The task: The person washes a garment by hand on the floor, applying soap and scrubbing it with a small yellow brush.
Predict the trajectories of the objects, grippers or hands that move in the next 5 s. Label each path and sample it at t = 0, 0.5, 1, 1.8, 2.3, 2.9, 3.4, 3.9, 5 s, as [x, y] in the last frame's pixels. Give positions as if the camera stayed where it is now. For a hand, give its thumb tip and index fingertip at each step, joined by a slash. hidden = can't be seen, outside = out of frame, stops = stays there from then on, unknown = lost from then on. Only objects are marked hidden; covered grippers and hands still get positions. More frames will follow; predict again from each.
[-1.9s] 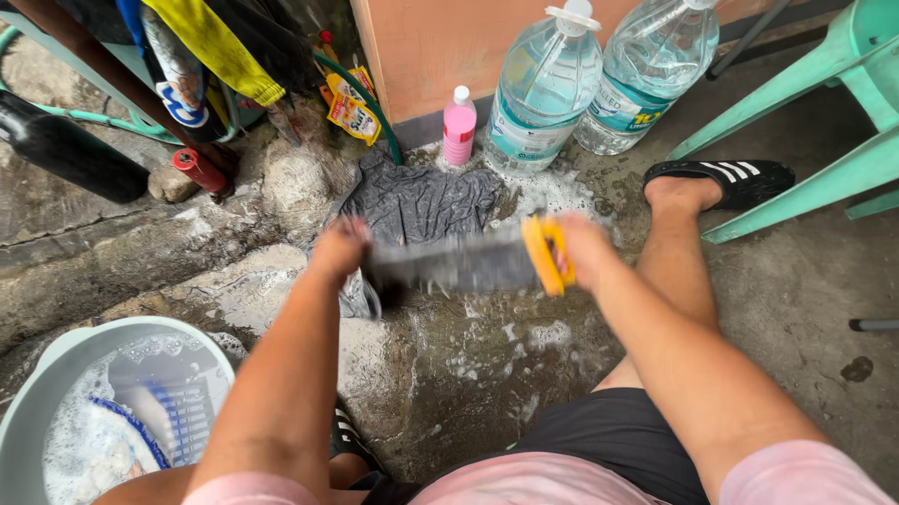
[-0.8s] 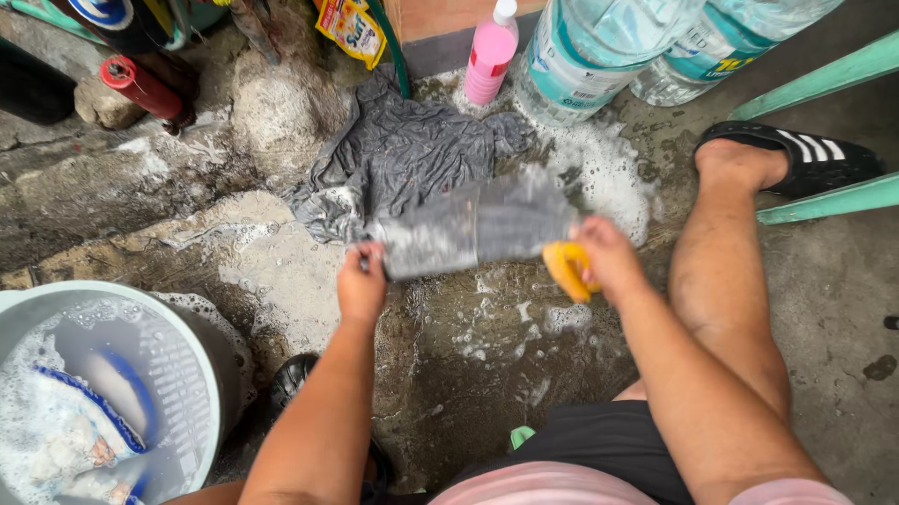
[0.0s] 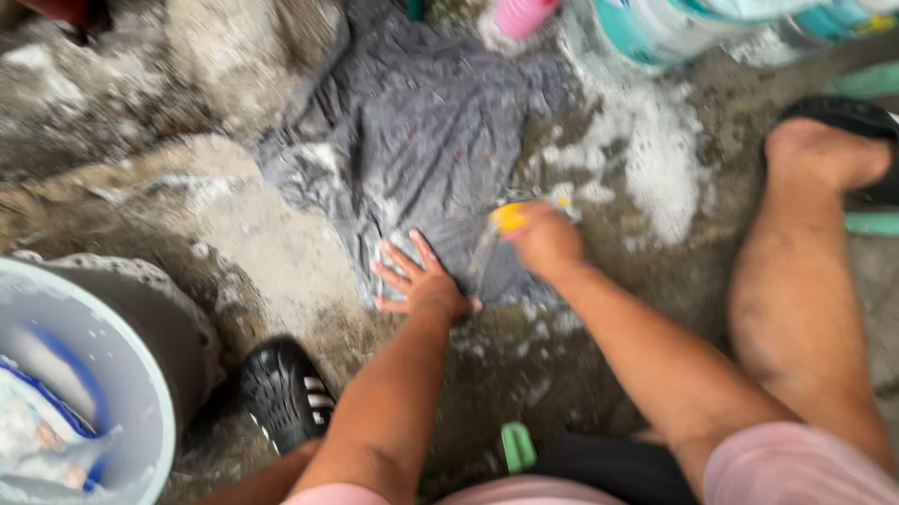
small yellow scrub brush: [511, 219] [467, 239] [458, 230] [557, 177] [485, 257] [500, 297] [575, 226] [501, 309] [472, 190]
left hand: [480, 308]/[406, 235] [487, 307]/[407, 233] [488, 315]/[409, 238] [481, 320]/[405, 240] [478, 309]/[396, 236] [486, 311]/[405, 235] [484, 318]/[402, 244] [487, 313]/[402, 239] [467, 319]/[380, 247]
right hand: [506, 235]/[521, 220] [474, 244]/[478, 235] [488, 190]/[494, 178] [528, 214]/[540, 200] [492, 260]/[499, 239] [504, 281]/[512, 262] [562, 245]/[572, 226] [513, 314]/[524, 294] [479, 207]/[488, 198]

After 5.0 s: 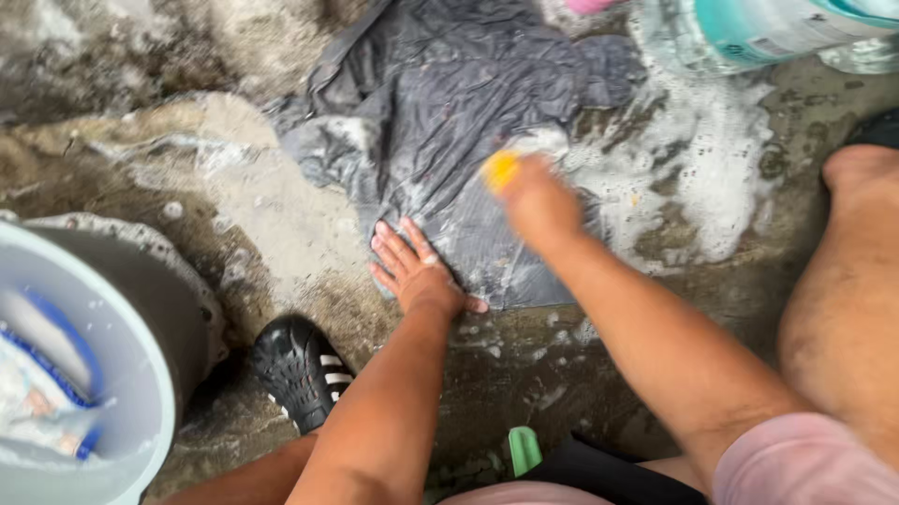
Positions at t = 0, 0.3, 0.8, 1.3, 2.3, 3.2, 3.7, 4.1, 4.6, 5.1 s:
small yellow scrub brush: [501, 171] [495, 212] [462, 265] [543, 273] [507, 252] [534, 250] [622, 217] [488, 221] [468, 215] [510, 139]
left hand: [483, 310]/[398, 226] [477, 310]/[409, 225] [476, 284]/[405, 213] [511, 274]/[502, 267] [515, 300]/[501, 294] [516, 302]/[506, 293] [513, 304]/[509, 297] [500, 286]/[433, 179] stops
right hand: [507, 190]/[518, 181] [497, 231]/[510, 212] [480, 271]/[489, 246] [541, 297]/[557, 281] [511, 272]/[518, 251] [544, 258]/[545, 233] [607, 240]/[621, 230] [498, 228]/[504, 211] [506, 160]/[513, 156] [500, 179]/[517, 159]

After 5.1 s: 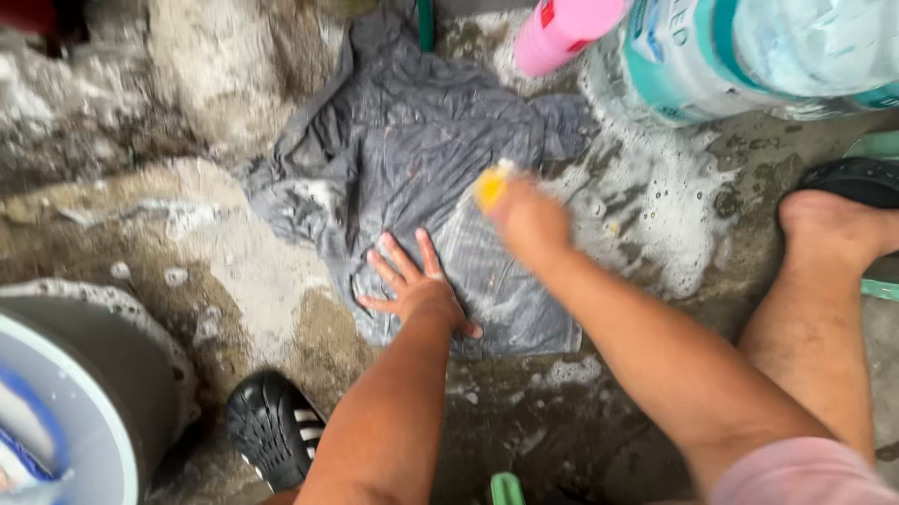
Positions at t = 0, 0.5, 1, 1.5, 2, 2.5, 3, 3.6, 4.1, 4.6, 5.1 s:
gray wet shirt: [421, 182] [422, 188] [425, 187] [426, 165] [429, 176] [421, 172] [548, 285] outside outside outside outside
small yellow scrub brush: [490, 189] [490, 194] [461, 263] [550, 239] [553, 309] [568, 311] [583, 450] outside outside outside outside
left hand: [480, 334]/[413, 228] [482, 333]/[417, 228] [483, 329]/[424, 227] [489, 318]/[416, 214] [486, 331]/[413, 227] [484, 307]/[484, 294] [619, 423]/[595, 393] unknown
right hand: [482, 227]/[498, 208] [498, 210]/[506, 192] [481, 282]/[474, 253] [547, 257]/[555, 245] [551, 336]/[560, 321] [568, 312]/[594, 293] [572, 413]/[574, 375] outside outside outside outside

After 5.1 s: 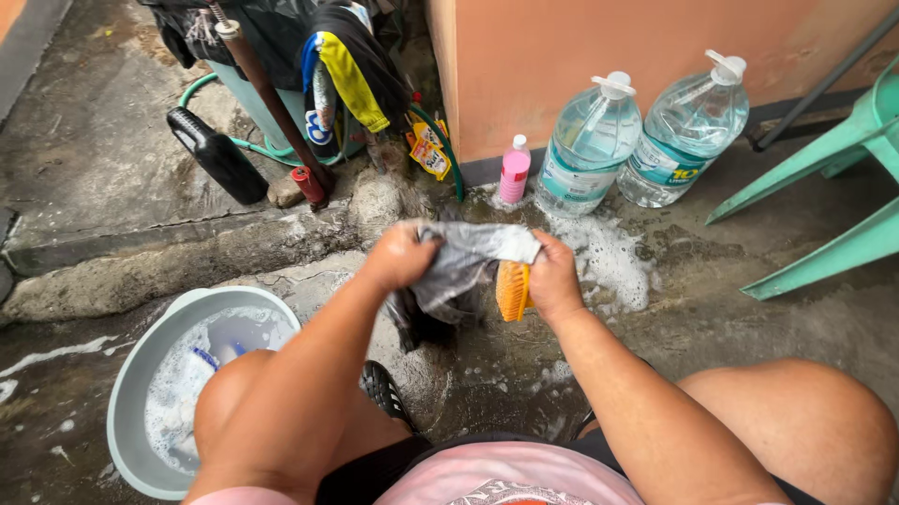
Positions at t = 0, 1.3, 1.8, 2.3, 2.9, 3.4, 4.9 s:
gray wet shirt: [447, 269] [452, 335] [447, 335] [438, 337] [435, 322] [438, 321] [435, 329]
small yellow scrub brush: [513, 289] [567, 383] [539, 365] [538, 340] [489, 325] [531, 290] [508, 324]
left hand: [440, 243]/[442, 238] [488, 339]/[500, 324] [488, 338]/[504, 306] [490, 347]/[483, 299] [491, 339]/[468, 290] [488, 341]/[465, 292] [488, 345]/[463, 297]
right hand: [523, 241]/[511, 237] [559, 344]/[563, 347] [536, 339]/[548, 341] [527, 334]/[535, 326] [495, 331]/[495, 319] [524, 306]/[531, 298] [511, 333]/[515, 324]

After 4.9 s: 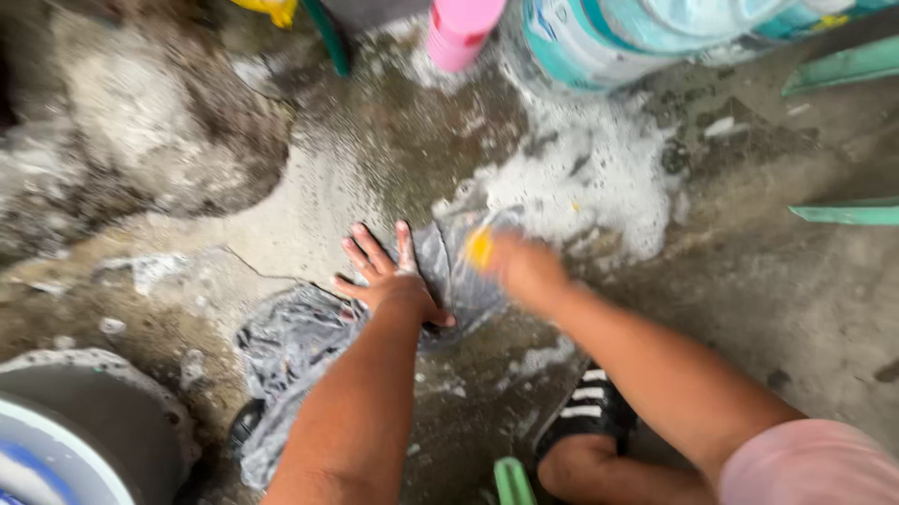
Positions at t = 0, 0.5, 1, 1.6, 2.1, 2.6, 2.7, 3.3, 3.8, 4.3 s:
gray wet shirt: [358, 311] [359, 312] [358, 312] [353, 308] [358, 314] [354, 315] [365, 311] [361, 310] [352, 325] [351, 328]
small yellow scrub brush: [480, 250] [456, 221] [484, 170] [484, 263] [492, 252] [472, 243] [528, 176] [464, 215] [445, 291] [434, 229]
left hand: [455, 325]/[397, 222] [456, 328]/[398, 224] [456, 332]/[400, 226] [456, 325]/[398, 221] [461, 325]/[401, 223] [456, 327]/[397, 225] [458, 330]/[397, 228] [459, 325]/[399, 224] [436, 334]/[372, 249] [434, 344]/[372, 246]
right hand: [487, 269]/[491, 245] [473, 237]/[474, 232] [489, 207]/[489, 204] [497, 269]/[501, 258] [493, 275]/[508, 244] [483, 255]/[489, 246] [515, 202]/[525, 197] [471, 238]/[475, 219] [457, 320]/[458, 305] [443, 263]/[453, 250]

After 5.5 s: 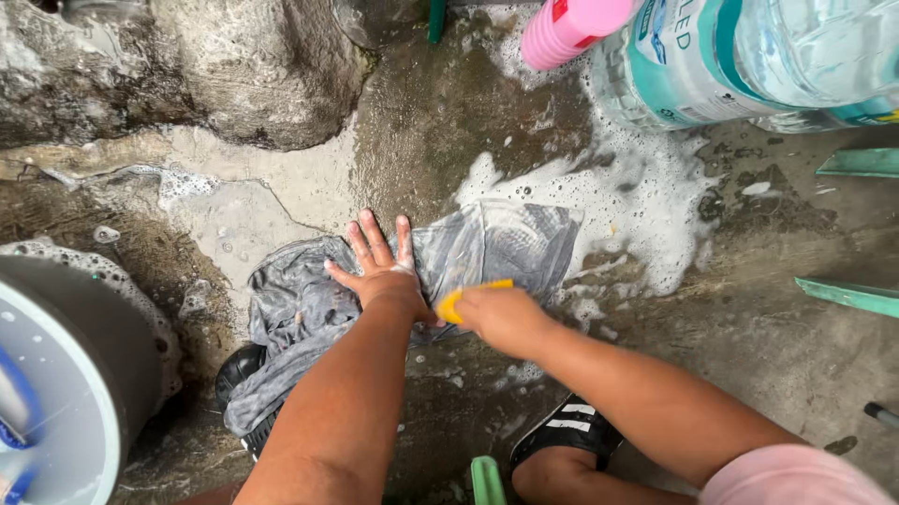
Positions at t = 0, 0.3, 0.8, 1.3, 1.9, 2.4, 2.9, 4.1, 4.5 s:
gray wet shirt: [358, 297] [358, 298] [356, 300] [356, 304] [358, 295] [360, 298] [363, 268] outside outside
small yellow scrub brush: [457, 302] [474, 222] [466, 277] [545, 224] [479, 312] [539, 222] [608, 248] outside outside
left hand: [442, 327]/[397, 212] [444, 327]/[399, 213] [445, 327]/[400, 212] [445, 325]/[400, 212] [445, 327]/[401, 209] [444, 328]/[396, 216] [466, 245]/[447, 230] outside/[370, 482] outside
right hand: [473, 296]/[472, 285] [476, 251]/[483, 235] [482, 272]/[480, 257] [508, 247]/[511, 223] [479, 332]/[488, 314] [531, 233]/[542, 223] [601, 226]/[622, 220] outside outside/[752, 453]

